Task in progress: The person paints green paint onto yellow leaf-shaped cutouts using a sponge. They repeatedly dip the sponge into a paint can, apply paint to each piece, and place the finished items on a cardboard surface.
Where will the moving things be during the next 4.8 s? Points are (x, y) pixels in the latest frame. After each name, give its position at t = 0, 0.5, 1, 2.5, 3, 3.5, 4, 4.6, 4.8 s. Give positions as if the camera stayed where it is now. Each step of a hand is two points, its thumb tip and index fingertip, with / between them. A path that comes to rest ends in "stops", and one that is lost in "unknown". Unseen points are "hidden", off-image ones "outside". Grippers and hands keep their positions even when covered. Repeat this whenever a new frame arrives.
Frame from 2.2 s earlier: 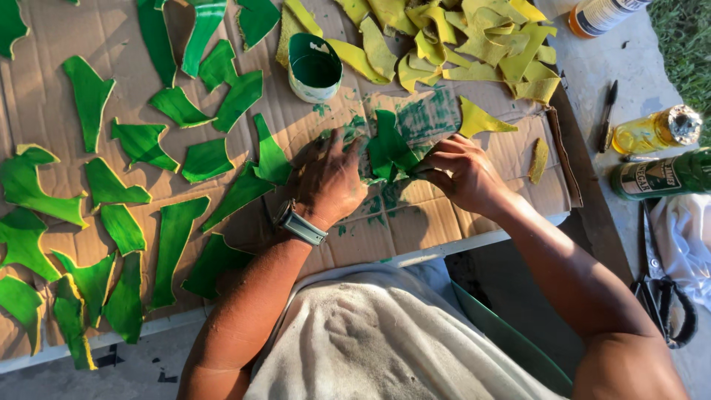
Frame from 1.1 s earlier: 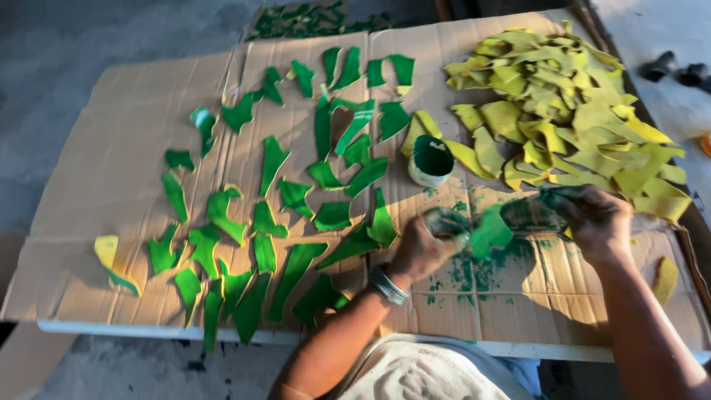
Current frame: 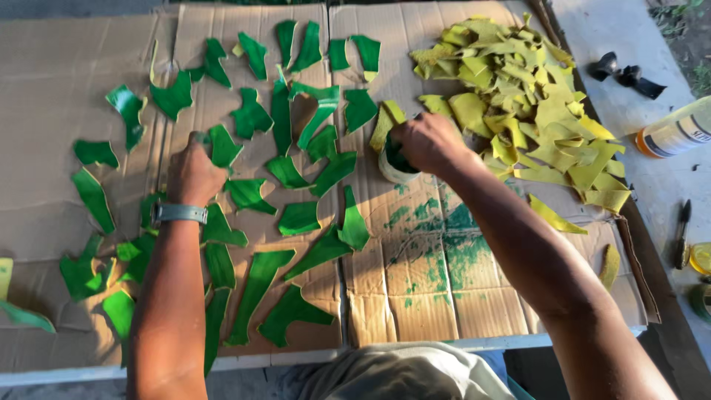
paint-soaked sponge: (503, 170) (499, 159) hidden hidden (465, 248) hidden hidden hidden hidden
green tapered Y-shaped cutout: (222, 147) (445, 237) (469, 253) (474, 261) (471, 245) (479, 244) stops
left hand: (215, 165)/(198, 142) (420, 272)/(415, 242) (418, 272)/(425, 270) (419, 280)/(428, 260) (422, 279)/(437, 247) (415, 263)/(430, 235) (416, 273)/(429, 235) (420, 275)/(435, 247) (419, 266)/(434, 234)
right hand: (403, 148)/(400, 146) (505, 165)/(503, 156) (460, 222)/(456, 218) (470, 223)/(468, 219) (471, 254)/(469, 249) (462, 280)/(458, 271) (472, 237)/(473, 234) (473, 218)/(466, 213) (467, 246)/(465, 244)

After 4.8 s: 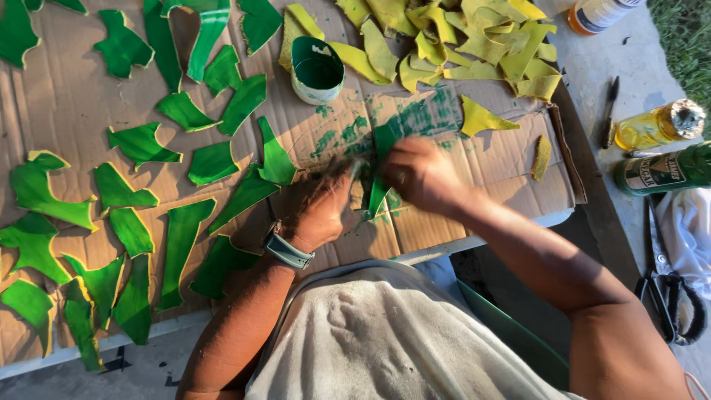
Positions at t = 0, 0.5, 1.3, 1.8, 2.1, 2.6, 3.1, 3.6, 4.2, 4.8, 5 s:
paint-soaked sponge: hidden (444, 116) (438, 98) (435, 87) (441, 90) (352, 73) (335, 25) (340, 30) (368, 114) (388, 177) (387, 175)
green tapered Y-shaped cutout: (382, 164) (388, 158) (384, 152) (368, 150) (351, 158) (80, 56) (88, 80) stops
green two-winged cutout: (235, 89) (235, 89) (235, 89) (235, 89) (235, 89) (235, 89) (235, 89) (202, 87) (223, 90) (373, 162) (375, 165)
left hand: (347, 195)/(357, 157) (343, 194)/(352, 159) (341, 190)/(349, 157) (349, 193)/(348, 184) (345, 195)/(322, 171) (78, 87)/(63, 84) (138, 126)/(123, 115) (227, 123)/(222, 105) (217, 119)/(205, 104) (332, 190)/(341, 181) (329, 194)/(335, 190)
right hand: (396, 164)/(393, 162) (437, 125)/(437, 118) (386, 196)/(378, 186) (442, 93)/(446, 84) (445, 94)/(448, 91) (358, 75)/(356, 71) (336, 24)/(334, 20) (344, 43)/(338, 24) (316, 57)/(308, 62) (392, 179)/(388, 170) (395, 150)/(390, 148)

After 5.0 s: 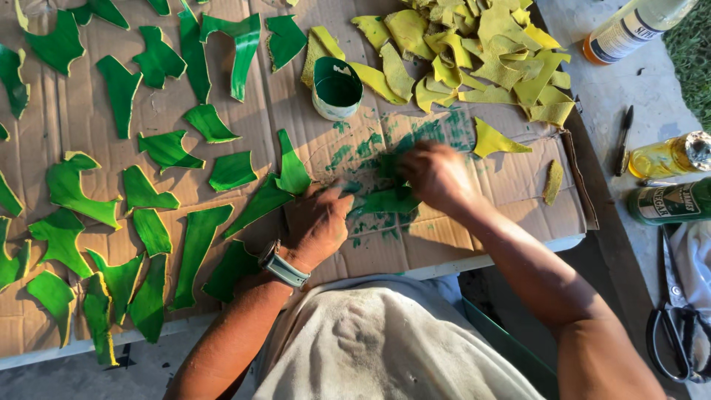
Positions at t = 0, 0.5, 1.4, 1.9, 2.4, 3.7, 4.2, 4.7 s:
paint-soaked sponge: (399, 198) (397, 194) (439, 196) (407, 207) hidden (406, 189) (423, 206) (425, 164)
left hand: (340, 213)/(346, 210) (337, 209)/(356, 198) (365, 219)/(361, 198) (354, 213)/(360, 199) (335, 210)/(354, 198) (342, 205)/(355, 194) (361, 215)/(356, 192) (340, 210)/(356, 192)
right hand: (407, 174)/(403, 171) (402, 196)/(403, 193) (441, 205)/(441, 197) (413, 210)/(410, 204) (400, 212)/(399, 205) (398, 200)/(401, 194) (426, 205)/(428, 200) (428, 165)/(429, 158)

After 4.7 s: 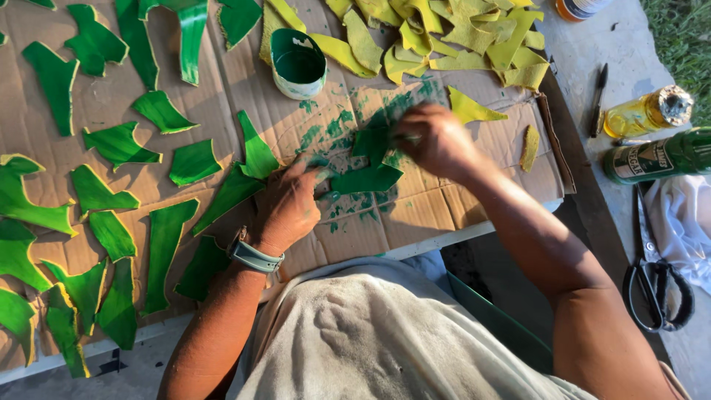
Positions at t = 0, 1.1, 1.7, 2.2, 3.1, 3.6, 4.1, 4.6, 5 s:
paint-soaked sponge: (396, 136) hidden (482, 64) (449, 76) (433, 75) (404, 56) (297, 35) (297, 45) (365, 128)
green two-winged cutout: (371, 166) (365, 168) (375, 155) (375, 155) outside outside stops
green hook-shaped cutout: (17, 198) (17, 198) (17, 198) (17, 198) (17, 198) (17, 198) outside (344, 189) (339, 165)
left hand: (310, 191)/(325, 171) (311, 199)/(312, 189) (341, 235)/(353, 203) (353, 248)/(380, 219) (17, 116)/outside outside outside (322, 160)/(323, 142) (342, 225)/(342, 192)
right hand: (399, 137)/(399, 128) (368, 137)/(371, 132) (477, 73)/(479, 67) (463, 89)/(468, 79) (426, 82)/(430, 72) (405, 61)/(408, 57) (310, 40)/(307, 38) (309, 39)/(309, 43) (378, 135)/(368, 124)

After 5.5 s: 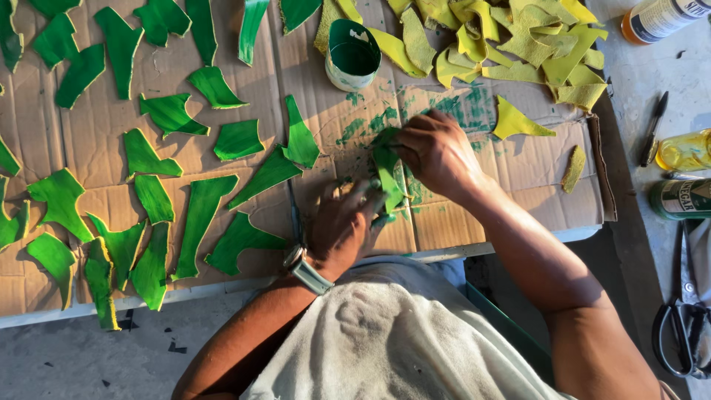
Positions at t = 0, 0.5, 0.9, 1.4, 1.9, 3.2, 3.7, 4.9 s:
paint-soaked sponge: (393, 146) (392, 184) (397, 166) (402, 144) (408, 123) (426, 152) (435, 156) hidden
green hook-shaped cutout: (386, 167) (391, 150) (392, 154) (389, 157) (389, 157) (401, 159) (401, 158) (395, 154)
left hand: (383, 218)/(382, 192) (379, 216)/(367, 171) (373, 213)/(374, 161) (370, 211)/(361, 158) (364, 211)/(365, 162) (379, 212)/(371, 158) (366, 215)/(375, 167) (376, 215)/(369, 162)
right hand: (394, 157)/(392, 148) (396, 191)/(393, 184) (407, 200)/(400, 194) (397, 170)/(395, 163) (404, 135)/(404, 128) (430, 156)/(433, 151) (434, 160)/(438, 152) (418, 158)/(416, 148)

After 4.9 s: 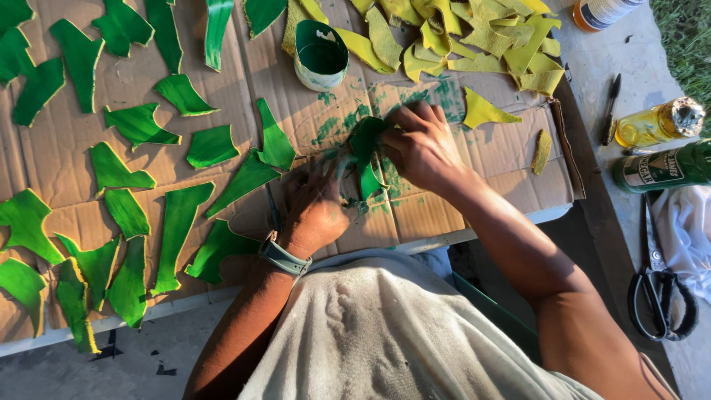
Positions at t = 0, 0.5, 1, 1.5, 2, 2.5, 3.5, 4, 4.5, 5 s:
paint-soaked sponge: hidden hidden hidden (419, 65) (459, 84) (457, 74) (441, 49) (306, 6) (328, 20) (437, 91)
green hook-shaped cutout: (366, 148) (370, 140) (361, 150) (366, 150) (370, 139) (285, 163) outside outside stops
curled yellow and green cutout: hidden hidden hidden hidden hidden outside outside outside (122, 225) (378, 133)
left hand: (352, 209)/(341, 157) (349, 206)/(339, 151) (346, 204)/(335, 154) (347, 203)/(333, 159) (341, 204)/(346, 193) (287, 193)/(282, 184) (12, 157)/outside outside unknown
right hand: (388, 150)/(385, 140) (374, 193)/(374, 187) (372, 152)/(372, 146) (411, 70)/(411, 63) (463, 87)/(461, 76) (464, 82)/(470, 75) (445, 62)/(450, 55) (327, 14)/outside (329, 23)/(328, 16) (434, 97)/(432, 88)

